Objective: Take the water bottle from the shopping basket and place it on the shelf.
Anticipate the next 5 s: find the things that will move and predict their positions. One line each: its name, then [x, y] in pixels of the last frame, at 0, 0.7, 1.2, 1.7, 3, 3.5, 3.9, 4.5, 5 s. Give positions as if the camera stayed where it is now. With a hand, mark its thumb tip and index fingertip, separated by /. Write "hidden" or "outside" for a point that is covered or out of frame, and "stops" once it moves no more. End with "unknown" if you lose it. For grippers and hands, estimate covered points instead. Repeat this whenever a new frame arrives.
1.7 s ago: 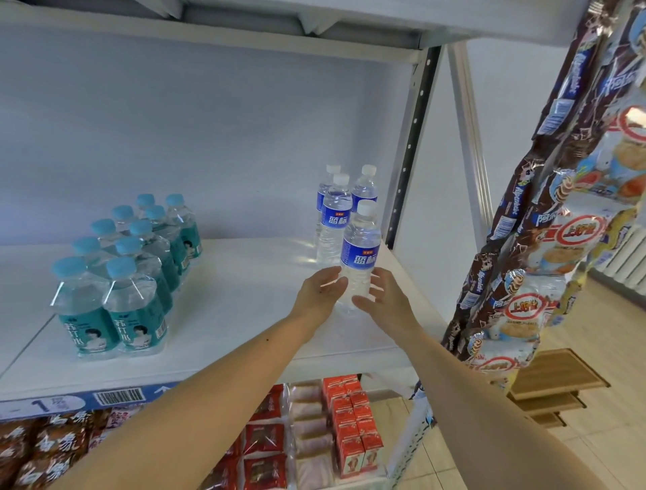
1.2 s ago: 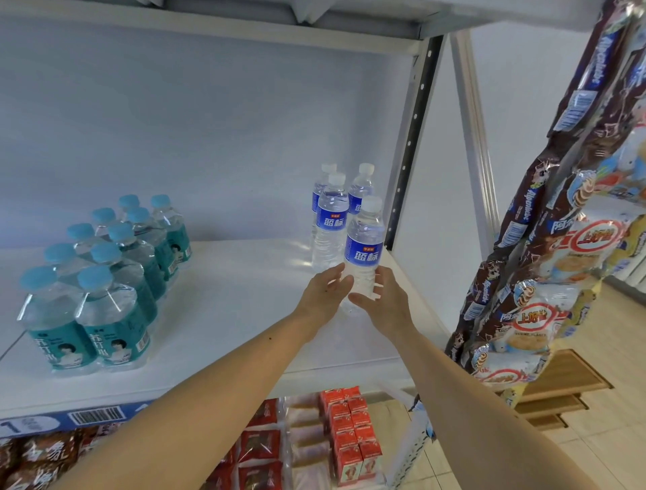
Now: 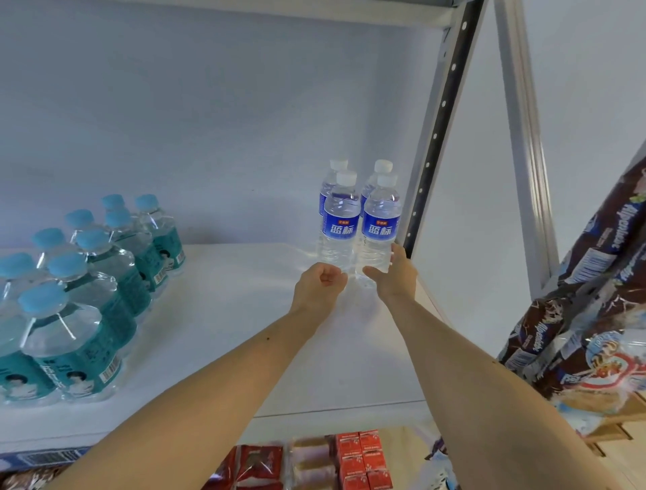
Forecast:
left hand: [343, 274]/[338, 273] [323, 284]/[319, 284] [279, 328]/[282, 325] [230, 449]/[236, 441] outside outside outside outside outside
right hand: [362, 265]/[386, 246] [377, 275]/[399, 260] [344, 313]/[359, 299] [310, 424]/[321, 407] outside outside outside outside outside/[295, 404]

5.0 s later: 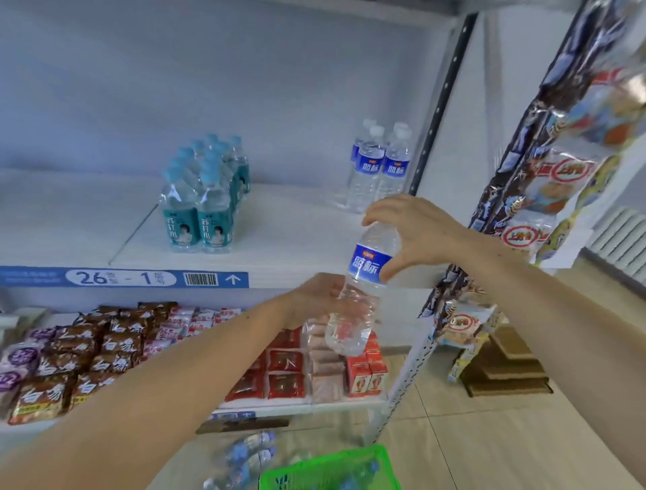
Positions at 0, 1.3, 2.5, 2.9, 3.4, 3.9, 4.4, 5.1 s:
white-capped water bottle with dark blue label: [364, 281] [379, 177] stops
left hand: [367, 309]/[368, 296] [375, 219]/[350, 200] [371, 231]/[361, 206] [370, 240]/[362, 224] [354, 384]/[356, 369] [339, 458]/[338, 448] outside/[294, 488] [302, 472]/[300, 464]
right hand: [377, 279]/[362, 223] [366, 186]/[382, 173] [362, 212]/[377, 203] [386, 235]/[396, 226] [397, 356]/[403, 351] [379, 455]/[384, 451] outside outside

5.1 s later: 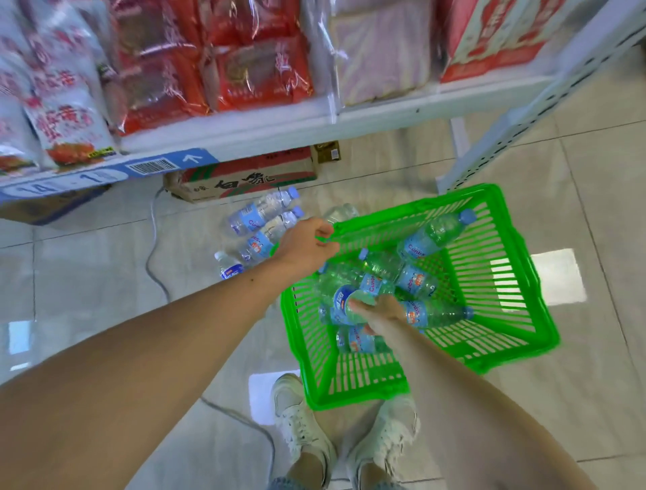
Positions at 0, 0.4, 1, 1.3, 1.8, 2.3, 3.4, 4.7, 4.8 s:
white-capped water bottle with dark blue label: [348, 306] [430, 295] hidden hidden hidden hidden hidden hidden hidden
left hand: [337, 245]/[332, 232] [389, 250]/[381, 184] unknown
right hand: [347, 301]/[364, 310] [448, 250]/[502, 264] unknown

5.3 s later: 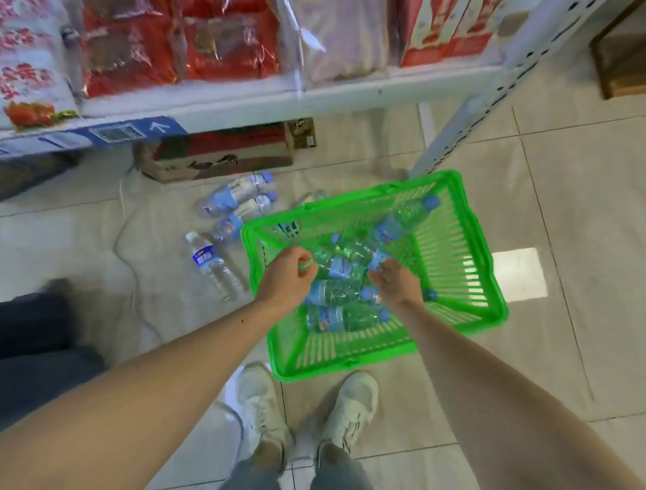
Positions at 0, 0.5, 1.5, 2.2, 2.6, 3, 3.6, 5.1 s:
right hand: [369, 271]/[378, 271] [352, 283]/[360, 292] unknown

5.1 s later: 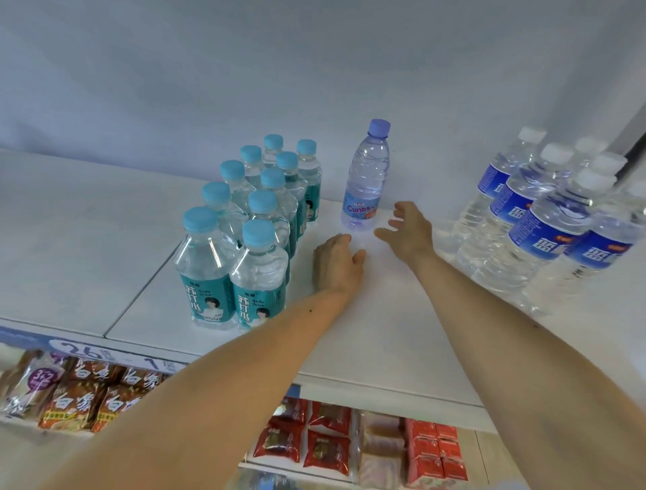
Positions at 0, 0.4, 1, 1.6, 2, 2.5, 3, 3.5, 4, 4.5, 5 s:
purple-capped water bottle with light blue label: outside outside outside outside outside outside outside outside outside [454, 299] [429, 242]
left hand: [360, 250]/[348, 240] [413, 292]/[404, 273] outside/[427, 489] outside outside outside outside outside outside [416, 357]/[383, 300] [390, 303]/[366, 261]
right hand: [376, 232]/[396, 209] [434, 279]/[439, 264] outside/[519, 488] outside outside outside outside outside outside [418, 271]/[454, 239] [401, 227]/[438, 204]

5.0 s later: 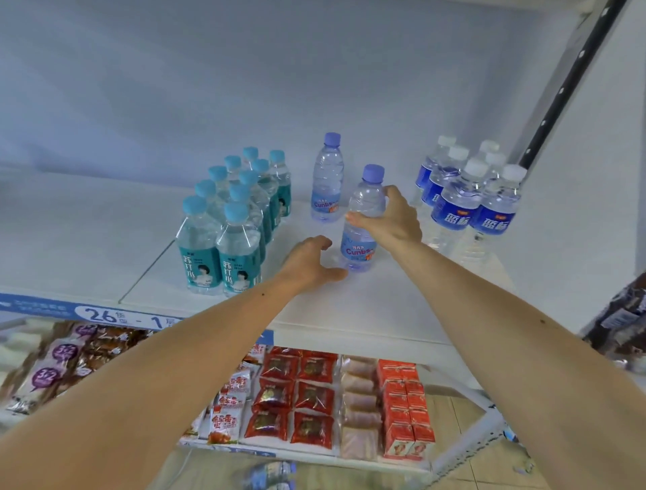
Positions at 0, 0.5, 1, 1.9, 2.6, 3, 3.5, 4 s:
purple-capped water bottle with light blue label: [363, 218] [362, 216] [361, 189] [358, 181] hidden hidden hidden hidden
left hand: [344, 272]/[327, 243] [336, 263]/[324, 234] [342, 248]/[326, 233] [338, 252]/[329, 238] [358, 397]/[356, 381] outside outside outside
right hand: [346, 211]/[375, 194] [347, 259]/[373, 234] [350, 226]/[370, 210] [358, 235]/[376, 225] [406, 373]/[411, 365] outside/[384, 483] outside outside

